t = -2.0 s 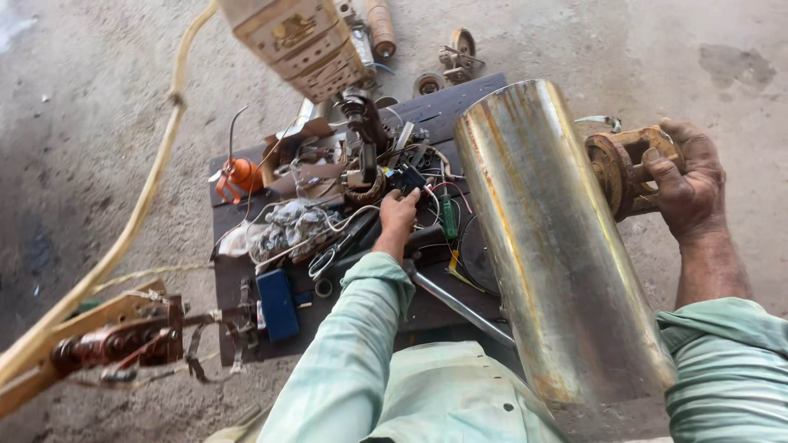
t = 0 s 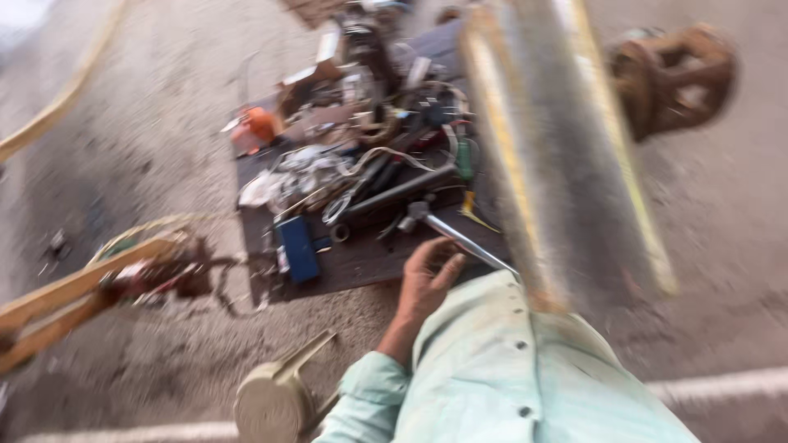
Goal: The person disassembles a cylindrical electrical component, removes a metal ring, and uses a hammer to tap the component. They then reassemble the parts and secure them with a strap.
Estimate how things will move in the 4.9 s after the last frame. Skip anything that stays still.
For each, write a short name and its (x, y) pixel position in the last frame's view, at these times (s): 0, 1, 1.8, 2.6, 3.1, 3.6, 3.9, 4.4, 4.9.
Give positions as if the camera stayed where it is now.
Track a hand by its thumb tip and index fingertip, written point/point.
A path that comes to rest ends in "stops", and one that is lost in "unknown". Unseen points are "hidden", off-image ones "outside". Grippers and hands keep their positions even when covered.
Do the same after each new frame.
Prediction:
steel cylindrical motor casing: (566, 154) (590, 114) (506, 118) (532, 114) stops
rusty flanged end housing: (671, 84) (671, 84) (671, 84) (592, 235) (598, 238) (637, 260) (717, 273) (767, 202) (763, 54)
brown metal swivel cradle: hidden (648, 225) (681, 141) (700, 88) stops
left hand: (466, 254)/(459, 236) (520, 236)/(531, 223) (432, 234)/(430, 230) (613, 258)/(607, 234) (609, 263)/(604, 242) (664, 277)/(651, 275) (771, 290)/(754, 294) outside/(725, 218) outside
right hand: (664, 81)/(729, 3) outside (679, 313)/(633, 281) (745, 295)/(704, 262) (733, 285)/(707, 267) (778, 263)/(730, 255) outside outside outside

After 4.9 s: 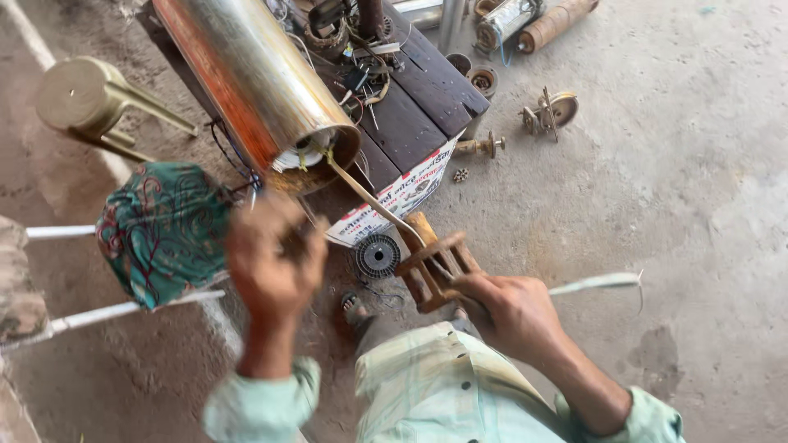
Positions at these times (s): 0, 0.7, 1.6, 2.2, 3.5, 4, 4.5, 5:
steel cylindrical motor casing: (256, 80) (251, 68) (264, 100) stops
rusty flanged end housing: (436, 267) (455, 224) (466, 210) (423, 264) (422, 262) (407, 270) (425, 250) (447, 156)
left hand: (320, 224)/(298, 213) (282, 143)/(258, 128) (500, 238)/(434, 211) (462, 269)/(384, 254) (457, 270)/(412, 246) (431, 291)/(414, 277) (435, 284)/(409, 250) (331, 230)/(300, 227)
right hand: (459, 304)/(456, 290) (498, 233)/(492, 218) (532, 178)/(517, 160) (500, 225)/(476, 216) (479, 250)/(416, 204) (431, 269)/(393, 232) (439, 245)/(423, 208) (456, 149)/(435, 118)

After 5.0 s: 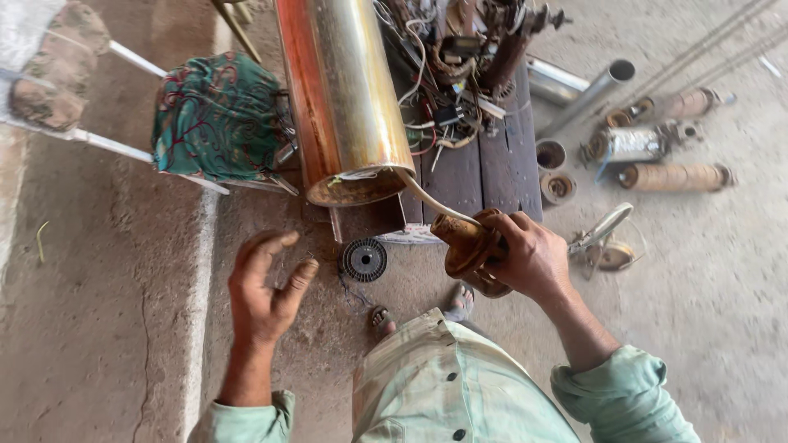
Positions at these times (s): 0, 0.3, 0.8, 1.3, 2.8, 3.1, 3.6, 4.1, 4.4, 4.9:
steel cylindrical motor casing: (345, 92) (334, 82) (319, 96) (333, 93) (630, 156) (625, 184) (593, 189) (535, 160) (536, 152) (548, 143)
rusty flanged end housing: (475, 251) (472, 190) (441, 187) (451, 173) hidden hidden hidden hidden hidden (571, 168)
brown metal swivel cradle: (367, 220) (401, 205) (411, 204) hidden (347, 135) stops
left hand: (317, 264)/(296, 239) (337, 235)/(307, 213) (250, 119)/(208, 100) (221, 4)/(220, 19) (542, 55)/(526, 70) (508, 123)/(507, 137) (483, 157)/(486, 175) (467, 186)/(462, 187) (504, 220)/(487, 217) (541, 180)/(495, 159)
right hand: (483, 259)/(485, 221) (480, 201)/(487, 167) (445, 206)/(447, 158) (430, 178)/(435, 131) (644, 239)/(640, 232) (683, 252)/(679, 241) (663, 209)/(646, 201) (572, 147)/(567, 133) (561, 143)/(547, 115) (623, 126)/(620, 127)

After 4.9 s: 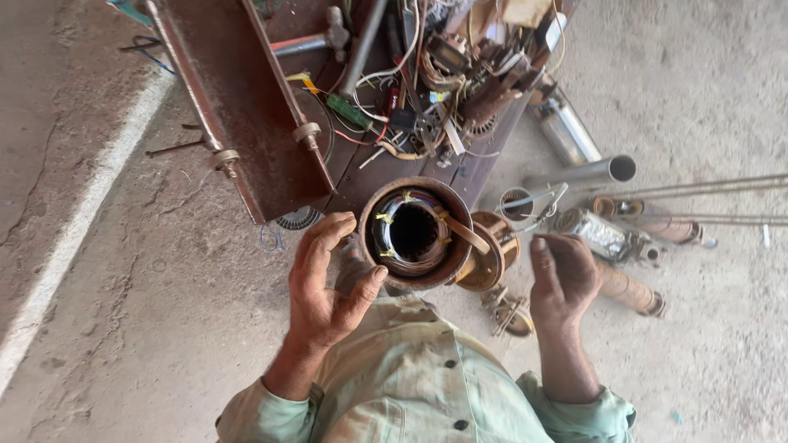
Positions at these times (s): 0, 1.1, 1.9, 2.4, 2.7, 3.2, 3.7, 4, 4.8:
steel cylindrical motor casing: (414, 234) (401, 244) (382, 247) (397, 235) (406, 238) stops
orange oil can: outside outside outside (571, 194) (563, 352) (468, 375) (482, 369) (486, 335) (446, 348)
left hand: (382, 269)/(350, 220) (353, 245)/(348, 212) (330, 254)/(315, 235) (358, 230)/(350, 200) (395, 310)/(388, 289) (471, 431)/(468, 364) (479, 371)/(482, 364) (473, 342)/(474, 340) (431, 312)/(438, 257)
right hand: (533, 245)/(534, 243) (616, 12)/(614, 18) outside unknown

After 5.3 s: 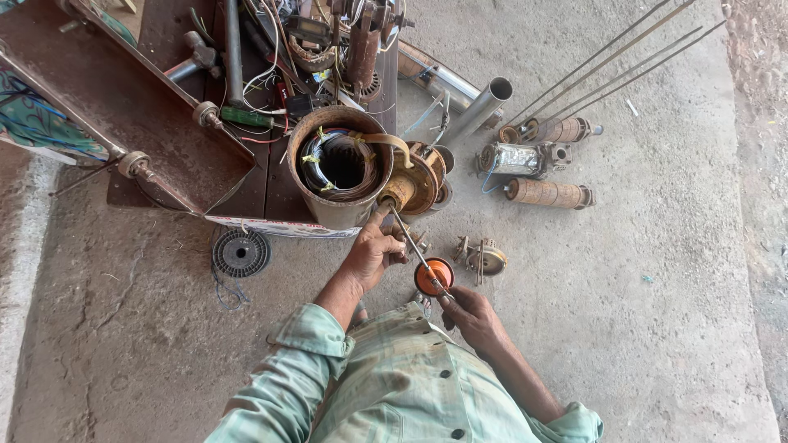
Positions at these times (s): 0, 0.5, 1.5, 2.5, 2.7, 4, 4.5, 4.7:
orange oil can: (432, 278) (432, 279) (434, 278) (432, 280) (433, 281) (453, 273) (441, 268) (443, 271)
left hand: (400, 243)/(398, 203) (397, 244)/(394, 202) (397, 243)/(399, 200) (390, 247)/(395, 210) (371, 242)/(368, 210) (372, 211)/(386, 215) (378, 209)/(392, 211) (378, 215)/(393, 210)
right hand: (440, 297)/(434, 298) (442, 296)/(433, 298) (444, 297)/(436, 299) (437, 300)/(426, 298) (443, 301)/(429, 298) (470, 300)/(460, 288) (455, 286)/(446, 286) (458, 290)/(448, 289)

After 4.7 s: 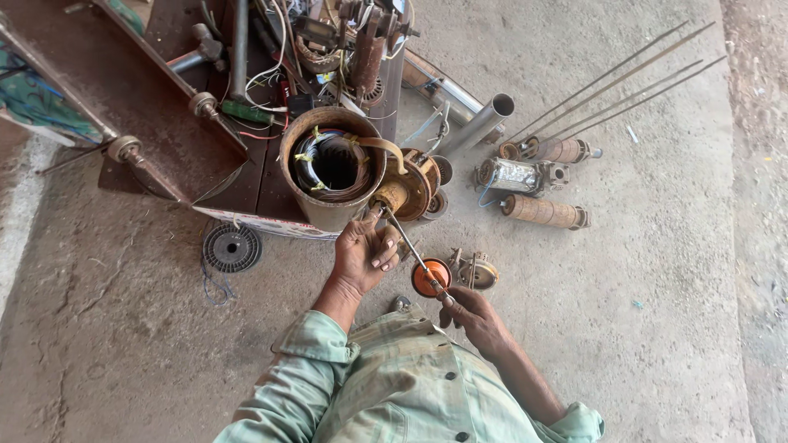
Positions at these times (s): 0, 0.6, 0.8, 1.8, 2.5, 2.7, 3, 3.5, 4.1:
orange oil can: (431, 278) (440, 288) (445, 285) (440, 297) (458, 324) (454, 323) (450, 317) (434, 316) (431, 314)
left hand: (369, 216)/(384, 212) (379, 225)/(391, 215) (372, 217)/(375, 220) (353, 229)/(366, 204) (347, 235)/(371, 196) (370, 231)/(375, 196) (369, 243)/(374, 195) (383, 239)/(379, 205) (390, 248)/(386, 210)
right hand: (445, 298)/(435, 296) (455, 313)/(443, 314) (457, 311)/(444, 310) (447, 325)/(435, 315) (467, 345)/(450, 339) (464, 344)/(448, 338) (458, 341)/(443, 334) (438, 340)/(425, 338) (434, 342)/(424, 335)

